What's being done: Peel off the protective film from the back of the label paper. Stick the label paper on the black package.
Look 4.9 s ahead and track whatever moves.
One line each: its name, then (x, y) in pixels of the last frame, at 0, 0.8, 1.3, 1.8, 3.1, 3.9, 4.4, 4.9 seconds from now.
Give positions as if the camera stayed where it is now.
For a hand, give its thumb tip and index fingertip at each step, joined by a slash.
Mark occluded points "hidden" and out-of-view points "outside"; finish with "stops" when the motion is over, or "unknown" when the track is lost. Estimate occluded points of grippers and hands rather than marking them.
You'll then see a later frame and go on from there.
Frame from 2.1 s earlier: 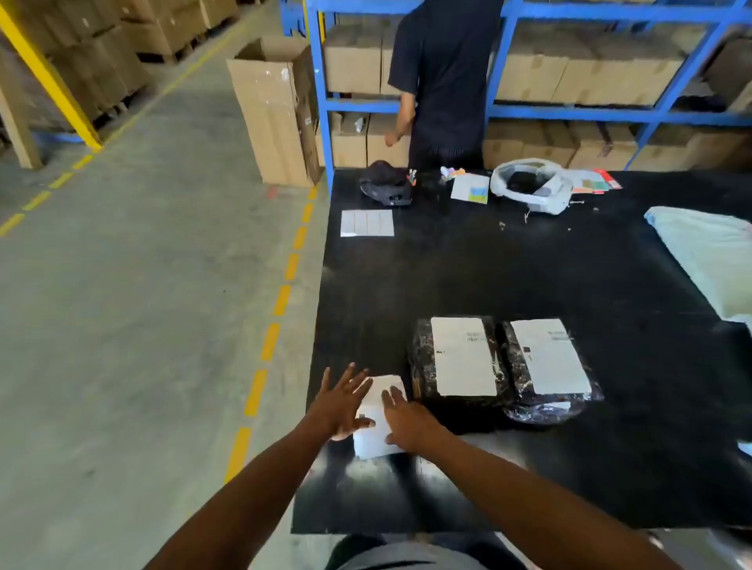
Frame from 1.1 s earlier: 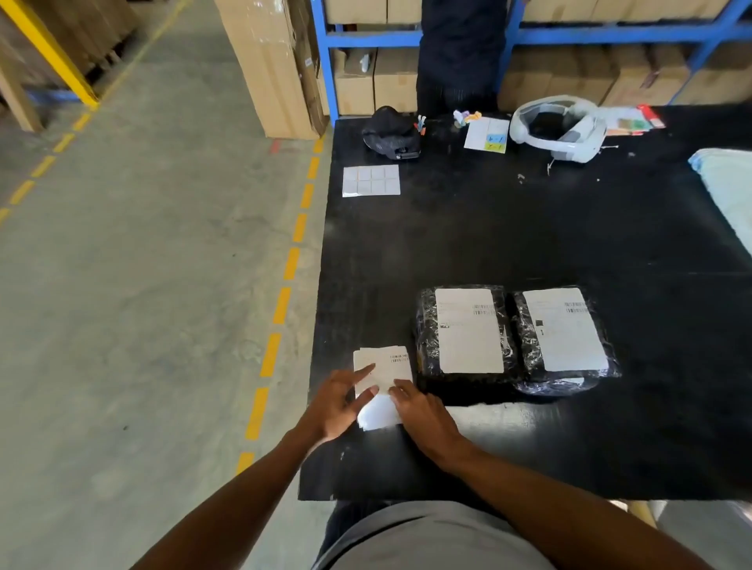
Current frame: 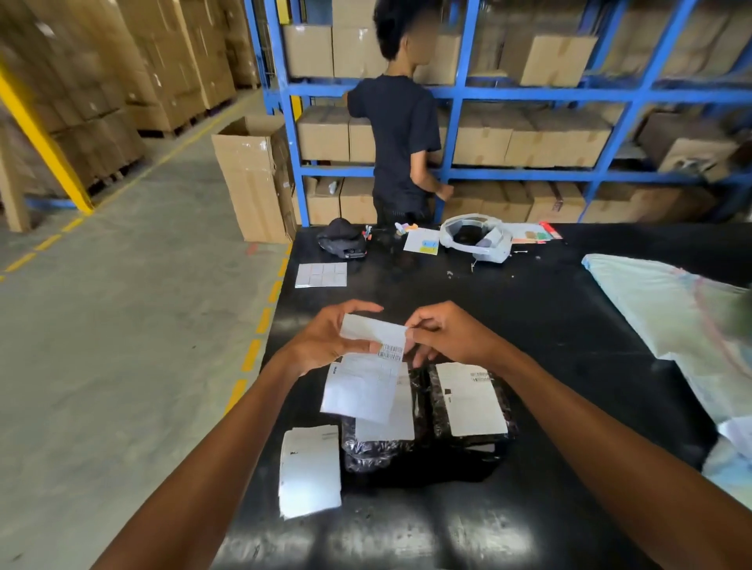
white shipping label: (365, 368) (380, 368) (429, 365) (421, 349) (399, 365) (388, 401) stops
left hand: (375, 353)/(378, 316) (396, 353)/(395, 309) (400, 329)/(402, 344) (397, 324)/(404, 336) (383, 345)/(374, 333) (364, 378)/(361, 398) (360, 372)/(364, 387) (359, 370)/(362, 389)
right hand: (409, 332)/(408, 339) (430, 337)/(428, 345) (402, 329)/(404, 338) (414, 323)/(415, 329) (397, 361)/(390, 355) (409, 379)/(421, 397) (406, 376)/(417, 394) (405, 374)/(412, 389)

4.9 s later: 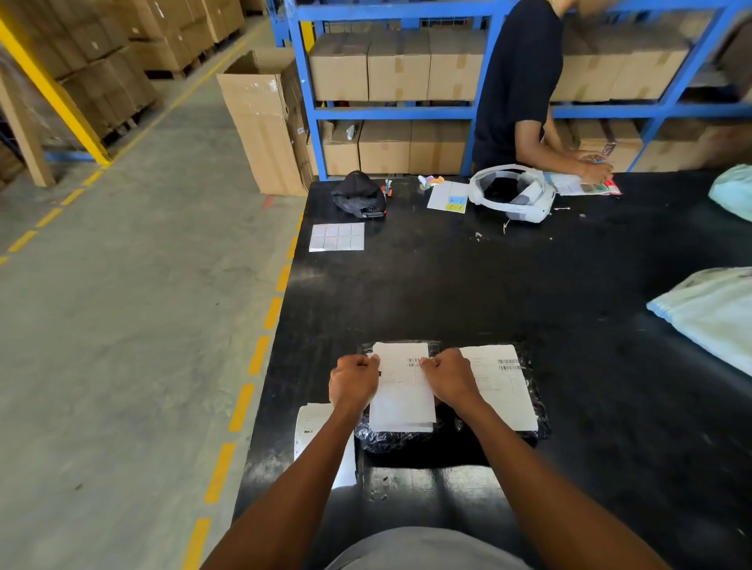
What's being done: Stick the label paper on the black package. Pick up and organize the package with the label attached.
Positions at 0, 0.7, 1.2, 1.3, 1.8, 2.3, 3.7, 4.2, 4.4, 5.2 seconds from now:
white shipping label: (401, 385) (400, 388) (400, 389) (400, 389) (400, 388) (398, 389) (390, 295) (397, 310) stops
black wrapped package: (399, 394) (399, 394) (399, 394) (399, 394) (399, 394) (399, 394) (390, 301) (397, 314) stops
translucent backing film: hidden hidden hidden (389, 429) (400, 451) (416, 519) stops
left hand: (373, 354)/(376, 375) (372, 356)/(374, 377) (369, 399)/(365, 423) (370, 417)/(358, 439) (384, 487)/(367, 501) (377, 481)/(363, 496) (373, 301)/(366, 294) (382, 317)/(375, 311) (380, 318)/(373, 312) (310, 381)/(308, 361)
right hand: (423, 359)/(431, 378) (405, 351)/(431, 336) (392, 370)/(394, 338) (389, 373)/(394, 338) (377, 398)/(395, 339) (392, 400)/(430, 354) (391, 300)/(406, 282) (401, 317)/(412, 301) (399, 321)/(411, 301) (333, 390)/(336, 375)

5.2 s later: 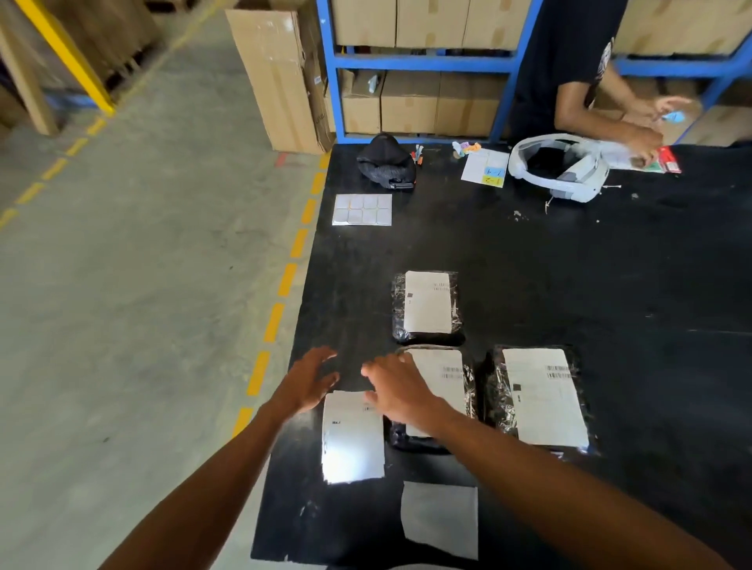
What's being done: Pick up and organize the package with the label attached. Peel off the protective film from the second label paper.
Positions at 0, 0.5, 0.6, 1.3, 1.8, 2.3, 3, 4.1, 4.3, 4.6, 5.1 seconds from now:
white shipping label: (353, 436) (353, 436) (353, 436) (347, 426) (379, 378) (408, 371) (431, 352) (464, 362) (472, 373) (471, 359) (460, 365)
left hand: (338, 375)/(335, 352) (338, 447)/(331, 403) (337, 445)/(331, 405) (340, 417)/(341, 397) (380, 375)/(366, 335) (420, 366)/(415, 338) (424, 349)/(398, 328) (446, 344)/(451, 349) (448, 348)/(455, 351) (445, 344)/(448, 348) (466, 358)/(468, 362)
right hand: (365, 389)/(367, 372) (356, 438)/(361, 411) (356, 440)/(363, 411) (353, 427)/(355, 404) (399, 381)/(400, 345) (462, 343)/(458, 347) (465, 345)/(463, 349) (467, 339)/(469, 342) (472, 345)/(475, 341) (468, 364)/(459, 344) (451, 368)/(473, 386)

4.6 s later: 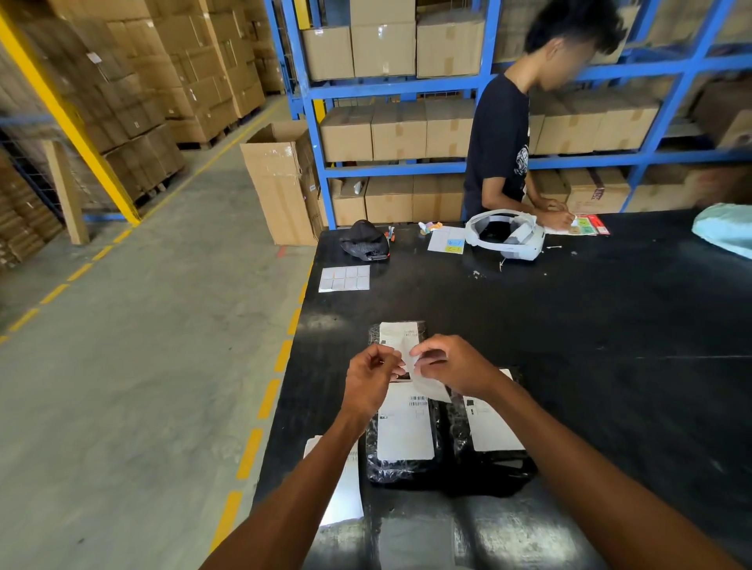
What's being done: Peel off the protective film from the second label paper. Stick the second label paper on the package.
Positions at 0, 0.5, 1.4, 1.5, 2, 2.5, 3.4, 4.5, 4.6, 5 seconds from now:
white shipping label: (424, 374) (413, 377) (399, 426) (400, 424) stops
translucent backing film: hidden hidden hidden hidden hidden hidden hidden (420, 562) (420, 559) (417, 539)
left hand: (396, 356)/(400, 359) (409, 360)/(411, 364) (380, 407)/(379, 420) (379, 406)/(378, 422) (381, 397)/(379, 412) (381, 398)/(380, 412) (383, 400)/(378, 414) (388, 558)/(376, 558) (390, 553)/(375, 553) (396, 511)/(373, 501)
right hand: (417, 373)/(411, 358) (406, 379)/(423, 391) (419, 419)/(420, 425) (424, 413)/(421, 421) (431, 401)/(429, 393) (430, 400)/(429, 395) (411, 402)/(419, 371) (396, 430)/(400, 392) (400, 428)/(406, 395) (409, 427)/(429, 422)

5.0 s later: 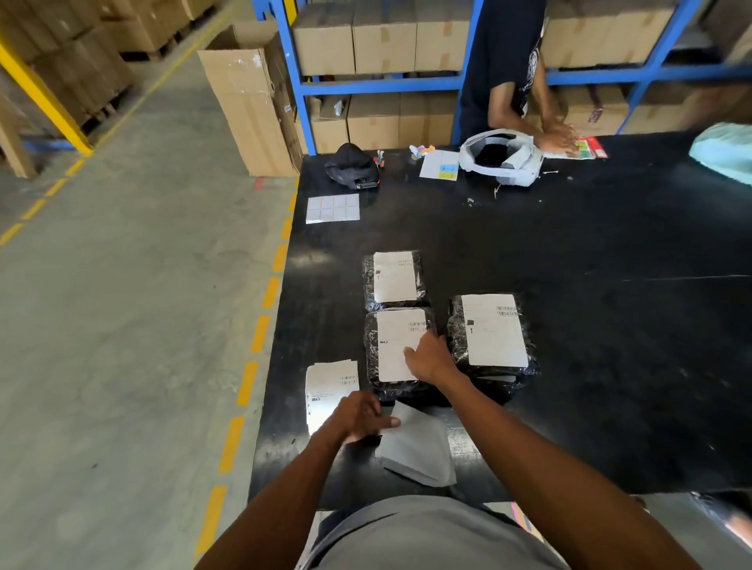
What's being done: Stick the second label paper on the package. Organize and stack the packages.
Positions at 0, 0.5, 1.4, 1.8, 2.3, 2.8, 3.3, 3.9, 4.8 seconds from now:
white shipping label: (402, 344) (403, 345) (398, 259) stops
black wrapped package: (402, 350) (402, 349) (397, 265) stops
white shipping label: (331, 397) (331, 397) (331, 397) (331, 397) (331, 397) (331, 397) (331, 400) (328, 368) (370, 338)
left hand: (399, 423)/(377, 415) (385, 382)/(390, 352) (375, 283)/(376, 260) (379, 285)/(373, 263) (354, 297)/(349, 279) (319, 379)/(315, 370) (322, 395)/(313, 383) (316, 342)/(325, 359) (381, 321)/(382, 314)
right hand: (409, 350)/(427, 345) (413, 344)/(440, 335) (420, 263)/(412, 264) (416, 268)/(411, 263) (412, 264)/(418, 255) (348, 384)/(358, 384) (338, 396)/(353, 398) (343, 371)/(354, 387) (410, 305)/(410, 315)

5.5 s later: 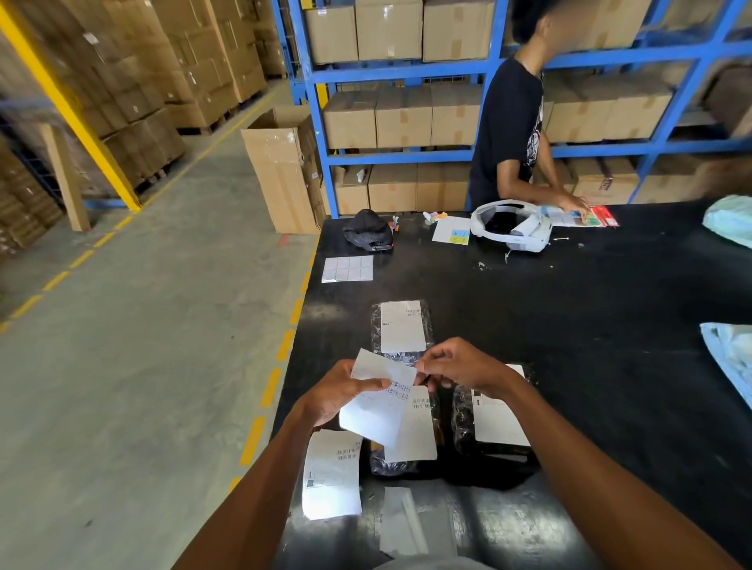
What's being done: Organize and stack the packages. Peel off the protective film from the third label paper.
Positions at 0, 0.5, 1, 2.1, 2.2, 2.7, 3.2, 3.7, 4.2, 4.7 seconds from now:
white shipping label: (378, 397) (384, 394) (419, 385) (428, 373) (418, 378) (414, 378) (407, 386) (402, 424) (400, 442) (406, 424)
left hand: (391, 380)/(392, 373) (390, 374)/(368, 357) (407, 358)/(411, 377) (400, 354)/(407, 367) (400, 351)/(407, 366) (406, 342)/(415, 357) (391, 372)/(389, 361) (387, 397)/(377, 403) (386, 416)/(380, 430) (386, 402)/(380, 418)
right hand: (420, 366)/(421, 379) (415, 365)/(416, 375) (410, 360)/(413, 372) (421, 366)/(415, 355) (413, 378)/(413, 357) (409, 384)/(416, 365) (409, 389)/(401, 380) (403, 405)/(410, 409) (425, 421)/(424, 414) (429, 403)/(429, 396)

